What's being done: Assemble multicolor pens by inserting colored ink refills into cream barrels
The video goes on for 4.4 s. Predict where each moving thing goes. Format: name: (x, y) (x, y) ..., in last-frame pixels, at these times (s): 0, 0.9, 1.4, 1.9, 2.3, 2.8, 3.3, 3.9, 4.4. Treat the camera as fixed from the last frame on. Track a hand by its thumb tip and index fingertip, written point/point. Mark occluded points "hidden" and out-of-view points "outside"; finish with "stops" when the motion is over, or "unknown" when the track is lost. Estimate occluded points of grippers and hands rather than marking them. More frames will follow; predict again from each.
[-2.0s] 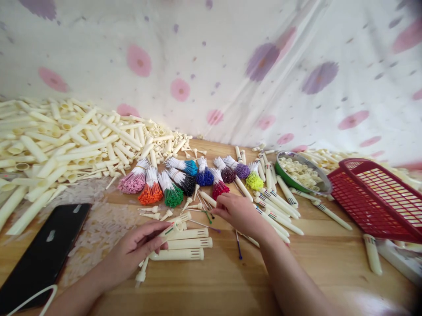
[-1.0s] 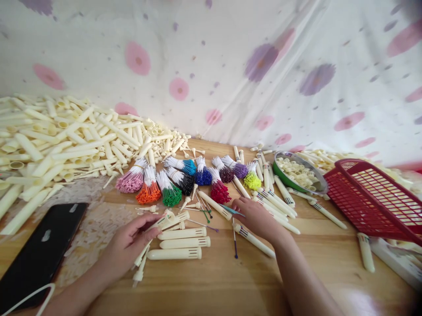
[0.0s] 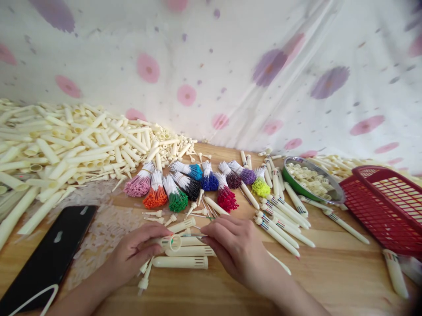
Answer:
light blue ink refill: (196, 236) (186, 245) (186, 246) (186, 247) (188, 245) (191, 244) (194, 249) (193, 245) (193, 242)
left hand: (162, 244)/(170, 236) (164, 242)/(166, 234) (163, 241)/(165, 234) (164, 241)/(165, 236) (164, 241)/(167, 235) (166, 251)/(178, 236) (169, 255)/(178, 241) (169, 249)/(178, 236) (170, 247)/(178, 236)
right hand: (206, 235)/(203, 240) (195, 244)/(202, 252) (196, 244)/(202, 252) (196, 247)/(201, 253) (198, 243)/(203, 252) (200, 242)/(207, 255) (201, 247)/(211, 256) (205, 247)/(212, 262) (204, 241)/(211, 257)

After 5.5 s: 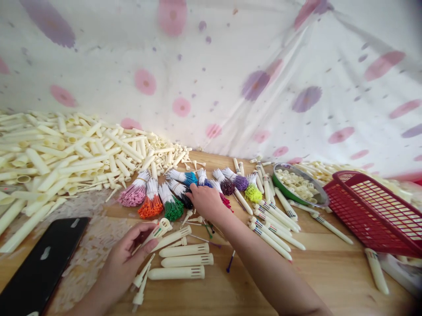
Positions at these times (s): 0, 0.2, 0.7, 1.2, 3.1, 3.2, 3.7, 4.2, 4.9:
cream slotted pen barrel: (156, 234) (156, 233) (163, 230) (184, 220) (163, 219) (164, 220) (175, 223) (179, 229) (182, 237)
black ink refill: hidden hidden hidden hidden hidden hidden (207, 201) (211, 222) (210, 232)
bundle of light blue refills: (183, 177) (183, 177) (183, 177) (182, 175) (193, 186) stops
left hand: (155, 237)/(156, 226) (156, 238)/(156, 227) (167, 232)/(167, 224) (193, 211)/(193, 210) (170, 210)/(166, 204) (172, 211)/(168, 205) (179, 225)/(180, 217) (178, 231)/(186, 221) (181, 238)/(189, 230)
right hand: (187, 194)/(192, 192) (189, 192)/(192, 196) (187, 189)/(191, 195) (185, 178)/(186, 171) (185, 205)/(186, 205) (187, 204)/(189, 207) (225, 212)/(224, 223) (231, 220)/(225, 225) (224, 228)/(220, 235)

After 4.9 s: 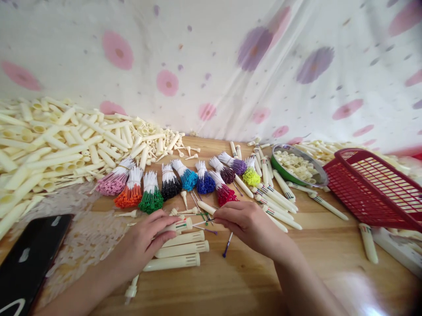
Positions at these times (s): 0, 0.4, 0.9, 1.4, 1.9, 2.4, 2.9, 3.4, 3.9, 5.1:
cream slotted pen barrel: (174, 228) (176, 229) (176, 229) (178, 231) (179, 231) (177, 231) (177, 224) (179, 231) (171, 217) (167, 215)
black ink refill: (203, 222) (200, 225) (206, 222) (196, 228) (193, 230) hidden hidden hidden hidden hidden
left hand: (172, 230)/(181, 220) (173, 231)/(183, 221) (173, 231)/(183, 222) (176, 233)/(186, 225) (173, 233)/(183, 222) (175, 233)/(184, 223) (175, 228)/(181, 218) (179, 230)/(186, 221) (171, 218)/(177, 212) (171, 214)/(172, 209)
right hand: (218, 217)/(214, 224) (211, 223)/(208, 227) (223, 218)/(218, 223) (200, 228)/(200, 233) (203, 227)/(195, 225) (199, 230)/(191, 232) (192, 225)/(187, 225) (194, 231)/(192, 231) (198, 211)/(193, 212) (189, 174)/(192, 176)

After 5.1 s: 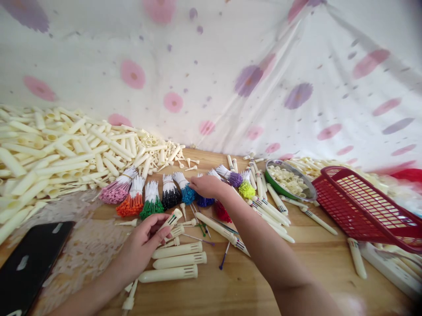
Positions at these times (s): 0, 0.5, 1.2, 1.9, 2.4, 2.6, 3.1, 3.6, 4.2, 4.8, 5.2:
cream slotted pen barrel: (168, 225) (168, 225) (171, 226) (171, 232) (173, 235) stops
blue ink refill: hidden hidden (197, 211) (201, 224) (203, 227) (202, 227) (200, 227) (189, 230) hidden hidden hidden
left hand: (172, 223)/(172, 218) (173, 225)/(173, 220) (173, 225)/(176, 219) (172, 234)/(179, 220) (175, 238)/(182, 227) stops
right hand: (189, 185)/(192, 186) (196, 195)/(198, 202) (209, 225)/(209, 230) (227, 217)/(227, 227) (221, 222)/(224, 235) (224, 222)/(225, 236) (209, 224)/(206, 227) (191, 227)/(195, 237) (194, 233)/(189, 238) (194, 231)/(188, 233) (193, 232)/(188, 233)

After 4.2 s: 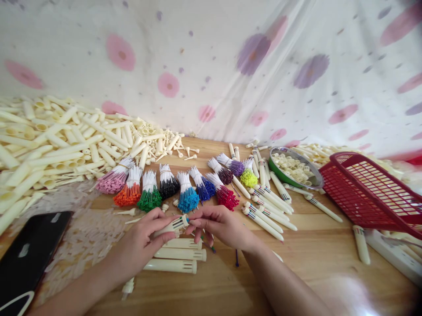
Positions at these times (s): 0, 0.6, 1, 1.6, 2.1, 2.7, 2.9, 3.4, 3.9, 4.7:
cream slotted pen barrel: (172, 226) (171, 225) (172, 225) (176, 233) (170, 222) (170, 220) (171, 222) (177, 227) (179, 237) (174, 225)
dark blue ink refill: hidden hidden hidden hidden hidden (204, 212) (208, 207) (214, 234) (209, 239) hidden
left hand: (174, 230)/(183, 218) (172, 229)/(182, 215) (173, 228)/(183, 215) (177, 238)/(188, 224) (173, 224)/(181, 214) (171, 222)/(176, 212) (171, 223)/(179, 212) (171, 233)/(184, 218) (172, 239)/(189, 225) (173, 228)/(184, 215)
right hand: (191, 222)/(186, 227) (190, 220)/(186, 222) (190, 222)/(185, 221) (191, 234)/(189, 239) (192, 217)/(186, 221) (212, 197)/(208, 207) (227, 211)/(229, 227) (232, 237)/(244, 251) (224, 244)/(237, 250) (191, 222)/(195, 230)

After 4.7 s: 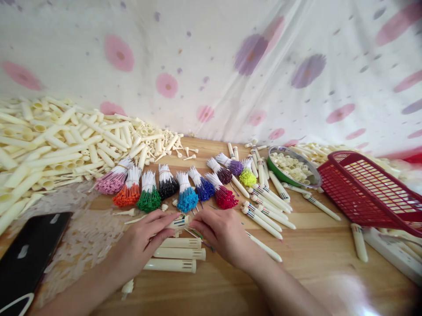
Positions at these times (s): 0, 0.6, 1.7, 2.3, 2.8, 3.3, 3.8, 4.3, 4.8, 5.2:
cream slotted pen barrel: (173, 225) (170, 219) (171, 215) (171, 219) (175, 230) (172, 226) (166, 219) (167, 223) (166, 226) (164, 222)
light blue ink refill: (218, 212) (218, 212) (218, 212) (218, 212) (218, 212) (218, 212) (218, 212) (220, 213) (224, 207) (196, 219)
left hand: (172, 228)/(184, 215) (170, 222)/(179, 209) (167, 221)/(175, 206) (169, 223)/(176, 208) (174, 232)/(182, 221) (172, 226)/(181, 217) (170, 222)/(169, 213) (170, 225)/(171, 218) (162, 223)/(171, 223) (160, 220)/(165, 219)
right hand: (190, 222)/(195, 229) (193, 216)/(182, 215) (189, 215)/(185, 214) (186, 217)/(183, 216) (188, 231)/(189, 234) (187, 224)/(184, 225) (218, 200)/(229, 210) (225, 215)/(227, 215) (229, 213)/(225, 211) (198, 223)/(193, 219)

